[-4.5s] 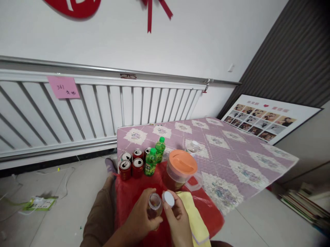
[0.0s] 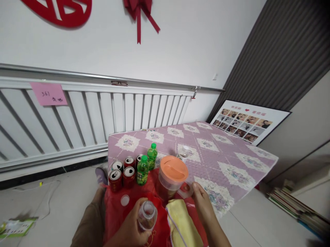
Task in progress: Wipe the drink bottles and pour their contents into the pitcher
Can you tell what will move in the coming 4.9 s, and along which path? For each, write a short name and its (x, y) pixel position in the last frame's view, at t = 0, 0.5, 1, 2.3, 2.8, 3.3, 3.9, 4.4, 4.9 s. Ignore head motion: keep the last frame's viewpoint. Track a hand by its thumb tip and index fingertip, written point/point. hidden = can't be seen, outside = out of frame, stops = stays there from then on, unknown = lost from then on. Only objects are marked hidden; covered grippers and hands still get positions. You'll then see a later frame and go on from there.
clear pitcher with orange lid: (172, 178) (169, 173) (182, 180) (185, 216) stops
right hand: (192, 182)/(187, 189) (184, 169)/(186, 181) (205, 170)/(211, 187) (202, 201)/(213, 217) (197, 200)/(209, 214) (193, 199)/(206, 213) (195, 198)/(207, 214) (196, 199)/(207, 214) (195, 198)/(209, 213)

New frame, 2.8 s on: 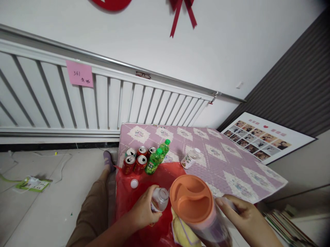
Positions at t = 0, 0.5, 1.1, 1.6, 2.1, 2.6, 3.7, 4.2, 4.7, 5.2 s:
clear pitcher with orange lid: (199, 210) (197, 209) (197, 209) (199, 210) (200, 210) (201, 210) (203, 211) stops
right hand: (214, 199)/(222, 213) (210, 197)/(219, 212) (211, 197)/(220, 213) (212, 197)/(220, 213) (213, 197)/(224, 212) (213, 197)/(225, 213) (216, 197)/(229, 214) stops

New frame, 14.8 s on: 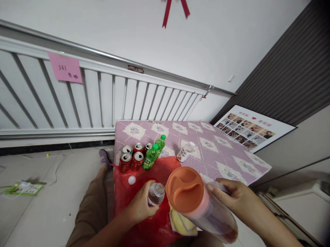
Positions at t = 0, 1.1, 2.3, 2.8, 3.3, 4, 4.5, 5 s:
clear pitcher with orange lid: (199, 204) (198, 204) (197, 204) (197, 204) (197, 203) (194, 202) (191, 174) (178, 167)
right hand: (204, 184)/(221, 199) (204, 185)/(221, 199) (204, 184)/(218, 197) (203, 183)/(216, 197) (203, 184)/(216, 198) (203, 185)/(218, 199) (216, 172)/(218, 185) (197, 171)/(194, 180)

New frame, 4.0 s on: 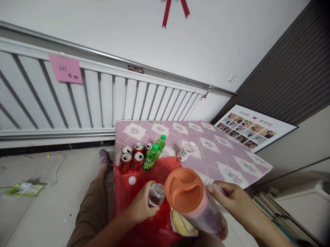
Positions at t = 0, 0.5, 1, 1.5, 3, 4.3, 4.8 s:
clear pitcher with orange lid: (194, 203) (192, 175) (179, 167) (177, 170) stops
left hand: (156, 208)/(156, 183) (154, 208)/(155, 183) (154, 209)/(155, 183) (154, 207)/(156, 183) (157, 204)/(158, 185) (133, 183)/(137, 177) (131, 184)/(135, 175)
right hand: (204, 186)/(219, 200) (217, 173)/(218, 186) (197, 171)/(194, 181) (201, 186)/(197, 185) (151, 197)/(159, 182) stops

